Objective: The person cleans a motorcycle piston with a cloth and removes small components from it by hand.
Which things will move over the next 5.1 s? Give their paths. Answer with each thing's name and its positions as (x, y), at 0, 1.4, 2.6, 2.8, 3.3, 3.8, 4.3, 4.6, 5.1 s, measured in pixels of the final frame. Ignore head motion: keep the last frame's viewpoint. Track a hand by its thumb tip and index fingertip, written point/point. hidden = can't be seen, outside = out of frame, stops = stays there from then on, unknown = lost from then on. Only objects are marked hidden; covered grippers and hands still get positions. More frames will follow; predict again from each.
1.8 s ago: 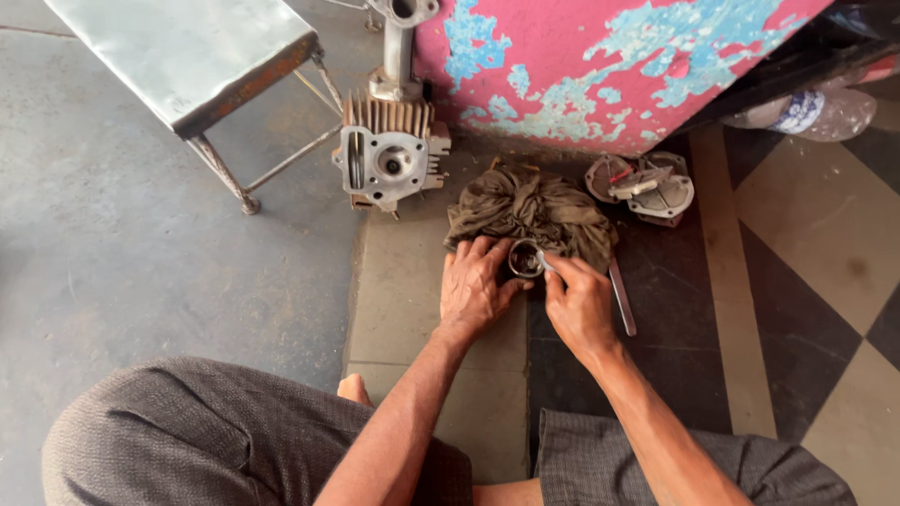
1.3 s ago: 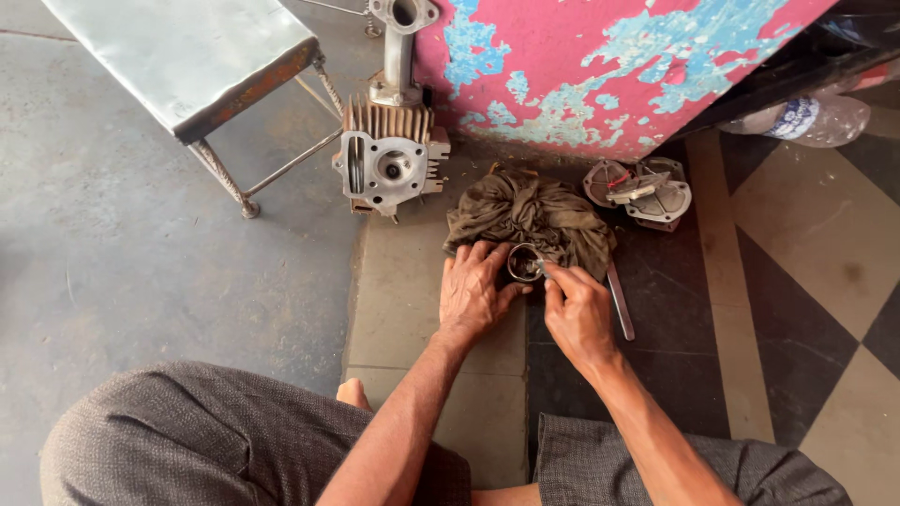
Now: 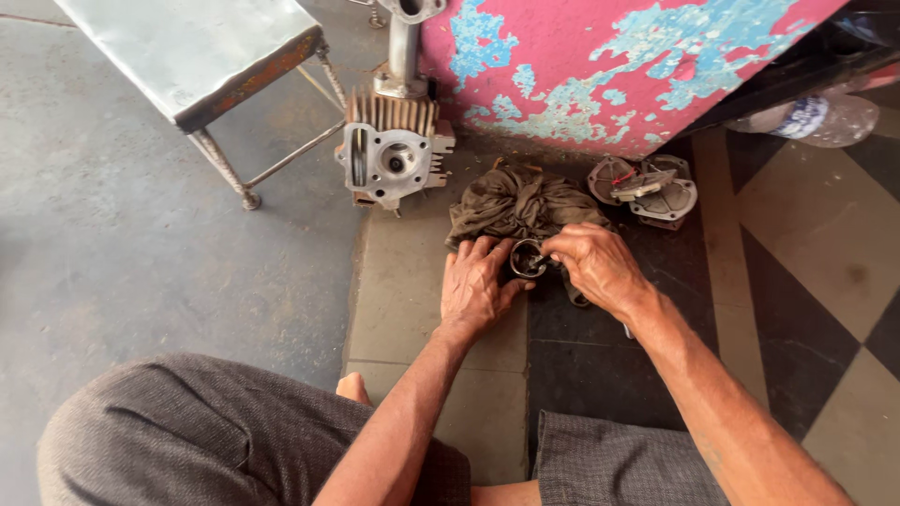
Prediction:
metal motorcycle piston: (527, 259) (556, 274) stops
small flat metal scraper blade: (539, 259) (581, 269) (572, 267) stops
left hand: (529, 286)/(512, 237) (560, 300)/(548, 250) (555, 296)/(547, 250) stops
right hand: (554, 255)/(546, 249) (587, 273)/(585, 265) (583, 267)/(575, 266) (576, 258)/(568, 253) (581, 267)/(572, 264) (579, 255)/(576, 251) (588, 259)/(584, 259) (579, 264)/(579, 266) (577, 261)/(575, 256)

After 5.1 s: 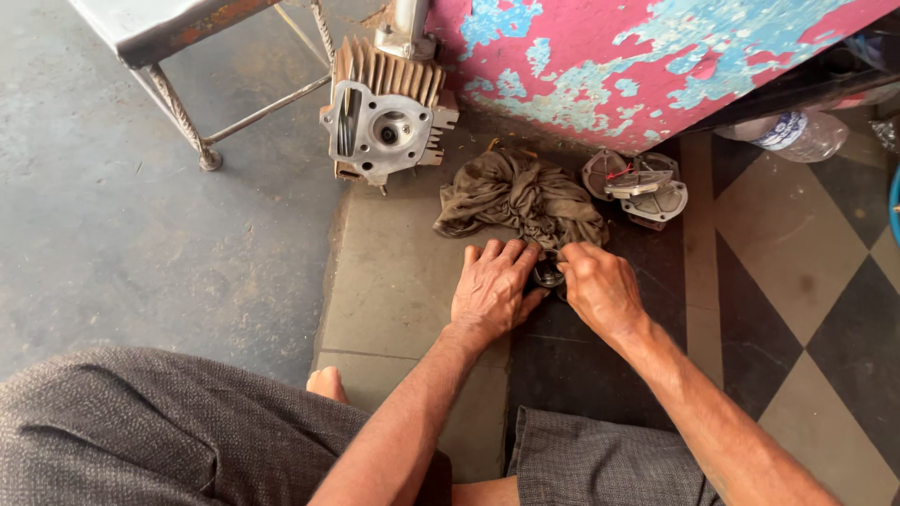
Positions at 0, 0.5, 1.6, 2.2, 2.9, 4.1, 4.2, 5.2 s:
metal motorcycle piston: (547, 271) (549, 270) (550, 270) (548, 270) (532, 267) (530, 252) stops
small flat metal scraper blade: (558, 263) (562, 259) hidden hidden hidden (562, 240) (557, 242) (531, 242)
left hand: (540, 296)/(537, 247) (541, 293)/(537, 243) (540, 294)/(538, 246) (540, 294)/(537, 243) (520, 293)/(525, 240) (524, 279)/(519, 227) stops
right hand: (566, 263)/(565, 257) (571, 260)/(567, 259) (570, 261)/(572, 259) (571, 261)/(567, 264) (557, 272)/(553, 267) (571, 243)/(569, 239) (567, 248)/(562, 241) (542, 240)/(539, 238)

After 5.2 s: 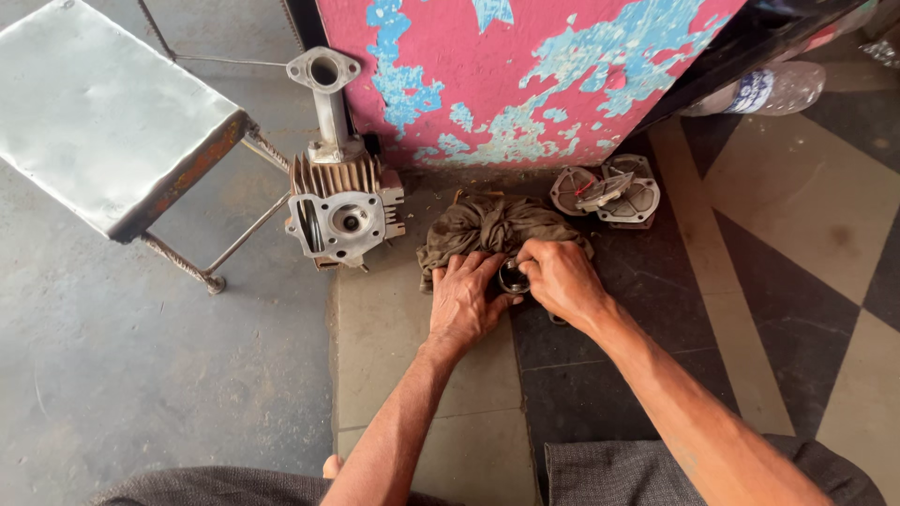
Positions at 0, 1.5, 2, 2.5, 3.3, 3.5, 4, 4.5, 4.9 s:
right hand: (526, 261)/(523, 260) (534, 263)/(541, 267) (536, 263)/(542, 265) (536, 266)/(542, 268) (537, 265)/(540, 273) (530, 265)/(538, 268) (531, 260)/(533, 262) (533, 257)/(536, 262) (522, 267)/(526, 264)

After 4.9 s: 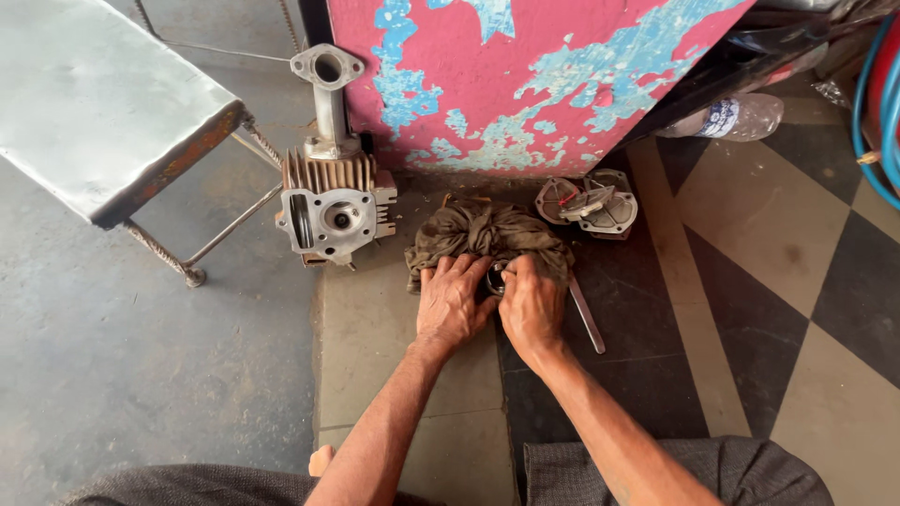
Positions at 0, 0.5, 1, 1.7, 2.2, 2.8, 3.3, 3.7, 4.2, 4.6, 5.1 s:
metal motorcycle piston: (496, 277) (502, 279) (484, 293) (451, 277) (460, 291) (467, 284) (478, 276) (493, 280) (503, 281) (495, 278) (498, 275)
small flat metal scraper blade: (503, 274) (547, 285) (566, 306) (562, 305) (547, 304) (538, 320) (531, 295) (529, 280) (524, 283) (508, 270) (533, 265)
left hand: (491, 303)/(487, 259) (501, 305)/(486, 258) (468, 299)/(487, 275) (432, 281)/(451, 263) (472, 312)/(458, 269) (448, 265)/(470, 285) (454, 247)/(493, 272) (470, 245)/(503, 280) (481, 247)/(514, 280) (473, 245)/(492, 279) (472, 241)/(491, 272)
right hand: (508, 272)/(511, 269) (558, 285)/(554, 283) (580, 304)/(577, 307) (577, 304)/(573, 308) (563, 316)/(552, 310) (553, 331)/(544, 322) (551, 314)/(538, 301) (547, 299)/(537, 283) (541, 310)/(536, 289) (521, 301)/(518, 274) (544, 293)/(536, 268)

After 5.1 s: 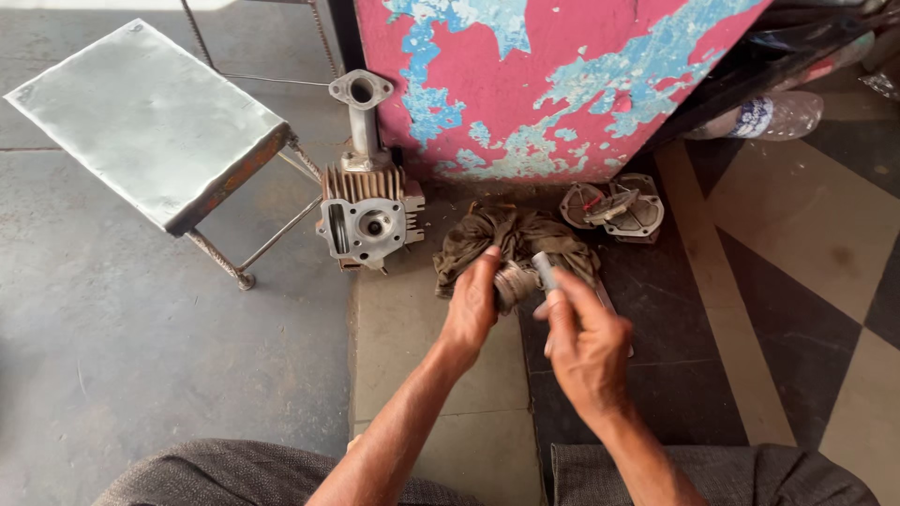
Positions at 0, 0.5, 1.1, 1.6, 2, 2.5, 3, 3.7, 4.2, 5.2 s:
small flat metal scraper blade: (546, 273) (534, 287) (521, 276) (516, 269) (550, 287) (531, 285) (530, 285) (535, 290) (522, 292) (523, 271)
left hand: (489, 251)/(509, 280) (489, 249)/(504, 282) (491, 249)/(508, 289) (496, 255)/(512, 286) (491, 247)/(511, 288) (496, 249)/(514, 275) (508, 253)/(500, 264) (484, 244)/(498, 289) (479, 243)/(502, 286) (491, 247)/(518, 278)
right hand: (555, 298)/(549, 275) (542, 311)/(541, 296) (526, 304)/(527, 274) (521, 291)/(519, 262) (554, 309)/(552, 291) (536, 307)/(537, 284) (535, 305)/(535, 279) (541, 312)/(541, 283) (529, 317)/(530, 291) (529, 291)/(519, 291)

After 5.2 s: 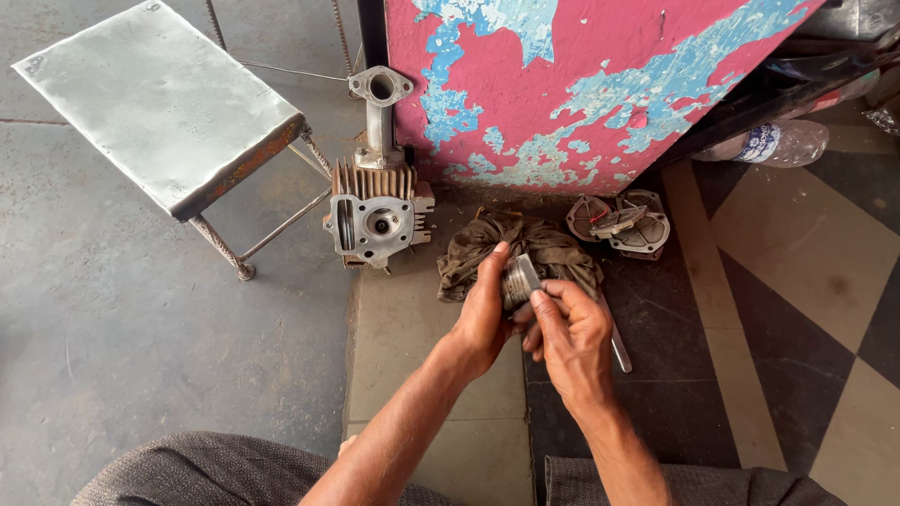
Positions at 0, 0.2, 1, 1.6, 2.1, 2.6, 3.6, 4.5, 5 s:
metal motorcycle piston: (515, 284) (519, 277) (517, 270) (511, 270) (510, 268) stops
small flat metal scraper blade: (530, 274) (545, 268) (529, 268) (522, 273) (520, 258) (516, 263) (525, 280) (520, 275) (521, 273)
left hand: (498, 249)/(523, 281) (496, 248)/(525, 260) (499, 243)/(508, 265) (498, 249)/(498, 250) (508, 249)/(502, 242) (497, 246)/(502, 255) (491, 239)/(507, 254) (490, 238)/(503, 244) (491, 237)/(496, 245)
right hand: (536, 295)/(525, 294) (553, 289)/(541, 282) (535, 293)/(538, 266) (527, 292)/(532, 260) (523, 277)/(528, 252) (520, 291)/(527, 257) (524, 296)/(529, 259) stops

